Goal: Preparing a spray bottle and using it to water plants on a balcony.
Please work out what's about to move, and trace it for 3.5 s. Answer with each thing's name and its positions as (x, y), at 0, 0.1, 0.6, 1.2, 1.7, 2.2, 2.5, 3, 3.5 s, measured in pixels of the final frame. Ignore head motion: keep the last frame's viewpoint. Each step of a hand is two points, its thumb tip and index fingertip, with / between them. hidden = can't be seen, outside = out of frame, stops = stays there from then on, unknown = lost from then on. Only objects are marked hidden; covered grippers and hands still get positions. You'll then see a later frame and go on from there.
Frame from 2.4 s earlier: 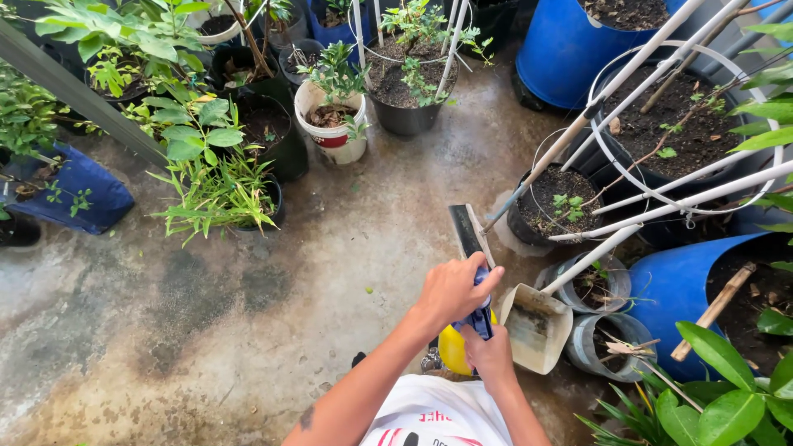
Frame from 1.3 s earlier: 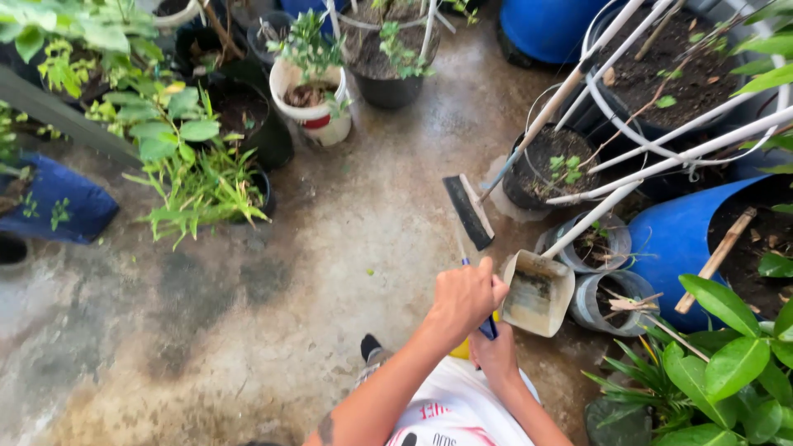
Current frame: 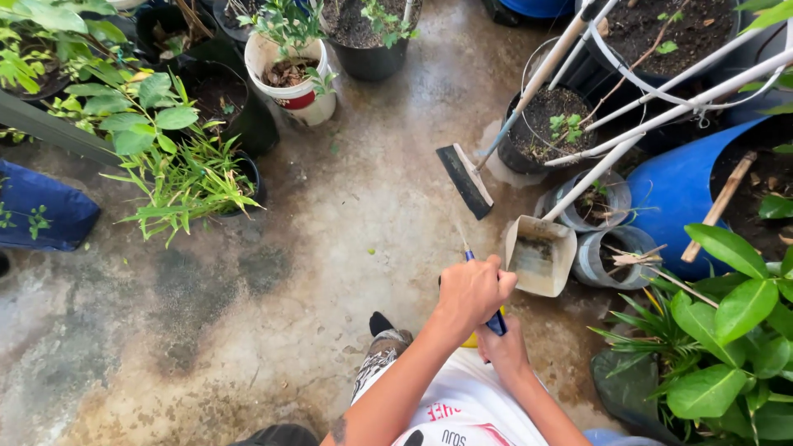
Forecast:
yellow and blue pump spray bottle: (481, 325) (482, 324) (528, 275) (545, 235) (542, 218) (519, 316) (513, 367) (564, 419) outside
left hand: (503, 272)/(491, 281) (505, 273)/(491, 282) (469, 237)/(462, 223) (474, 247)/(470, 236) (456, 236)/(456, 230) (461, 285)/(462, 285) (462, 309)/(464, 313) (564, 374)/(560, 366) outside
right hand: (475, 324)/(484, 344) (476, 326)/(485, 344) (533, 285)/(534, 303) (549, 245)/(550, 262) (545, 232)/(543, 248) (526, 319)/(526, 338) (522, 364)/(526, 382) (558, 417)/(560, 438) outside

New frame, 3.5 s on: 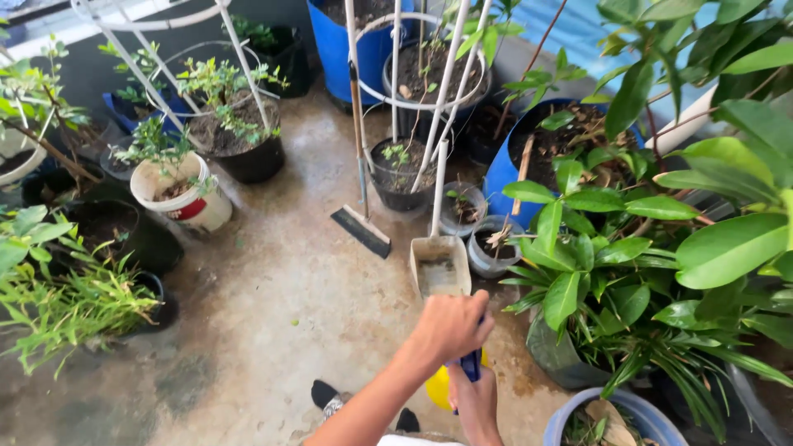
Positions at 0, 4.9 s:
yellow and blue pump spray bottle: (456, 369) outside
left hand: (489, 312)/(472, 308) outside

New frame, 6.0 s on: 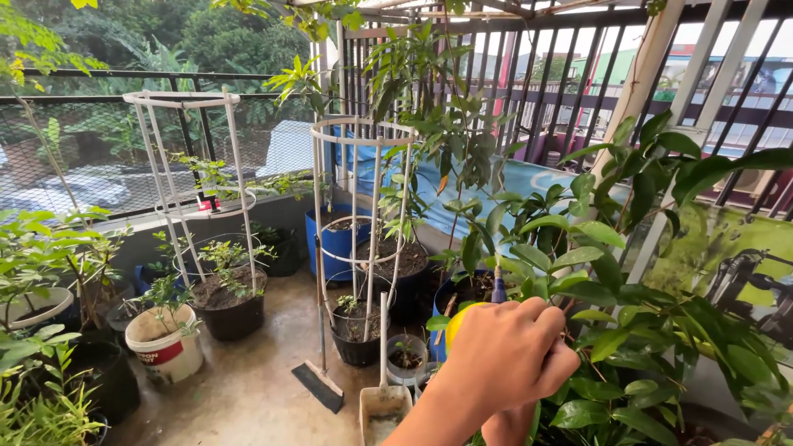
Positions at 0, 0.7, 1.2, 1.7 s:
yellow and blue pump spray bottle: (473, 327) (486, 334) (480, 334) (554, 358)
left hand: (565, 345)/(540, 339) (554, 340)/(528, 334) (544, 347)/(518, 340) (630, 392)/(601, 379)
right hand: (491, 400)/(510, 372) (463, 370)/(473, 362) (465, 374)/(479, 359) (512, 389)/(549, 365)

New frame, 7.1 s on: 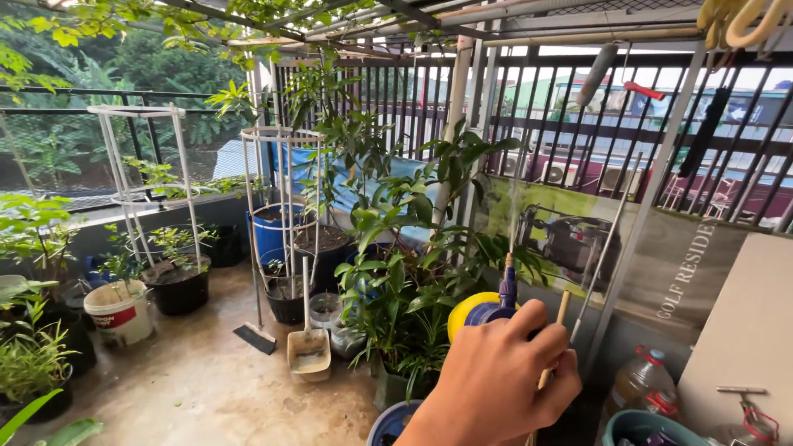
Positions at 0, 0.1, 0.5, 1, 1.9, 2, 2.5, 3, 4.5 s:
yellow and blue pump spray bottle: (481, 320) (478, 313) (422, 338) (396, 350) (232, 405) (211, 425) (158, 433) (279, 384) (198, 295)
left hand: (568, 362)/(544, 363) (567, 353)/(540, 355) (514, 329)/(489, 337) (494, 340)/(475, 347) (349, 340)/(329, 380) (340, 336)/(320, 391) (267, 347)/(245, 406) (358, 335)/(344, 370) (250, 242)/(244, 267)

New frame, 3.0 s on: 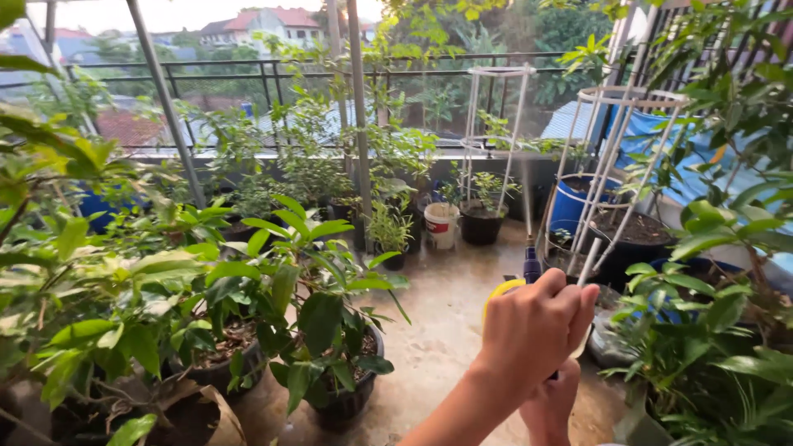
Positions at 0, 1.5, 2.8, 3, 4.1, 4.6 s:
yellow and blue pump spray bottle: (513, 300) (488, 218) (506, 162) (487, 145) (464, 155) (482, 147)
left hand: (594, 290)/(567, 313) (540, 187)/(528, 208) (538, 149)/(529, 162) (516, 133)/(509, 146) (490, 125)/(484, 137) (515, 109)/(509, 120)
right hand: (524, 353)/(528, 368) (498, 254)/(501, 250) (524, 177)/(517, 177) (500, 161)/(499, 160) (469, 181)/(472, 184) (491, 169)/(489, 165)

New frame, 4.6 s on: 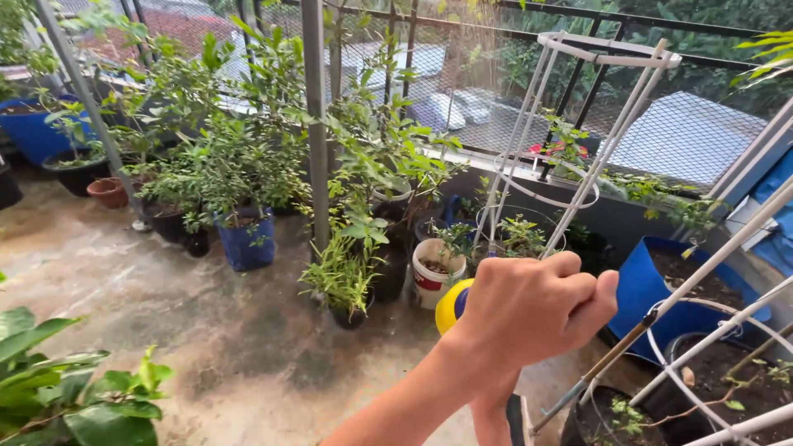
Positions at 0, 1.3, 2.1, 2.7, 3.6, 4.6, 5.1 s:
yellow and blue pump spray bottle: (465, 307) (479, 162) (482, 174) (483, 218) (321, 227) (186, 203) (163, 213)
left hand: (611, 284)/(571, 313) (542, 126)/(524, 144) (545, 130)/(530, 147) (517, 158)/(504, 178) (323, 166)/(322, 183) (164, 138)/(172, 158) (112, 119)/(125, 143)
right hand: (491, 335)/(490, 321) (489, 195)/(500, 186) (482, 201)/(481, 202) (475, 236)/(479, 246) (328, 252)/(336, 259) (203, 234)/(212, 236) (183, 249)/(185, 251)

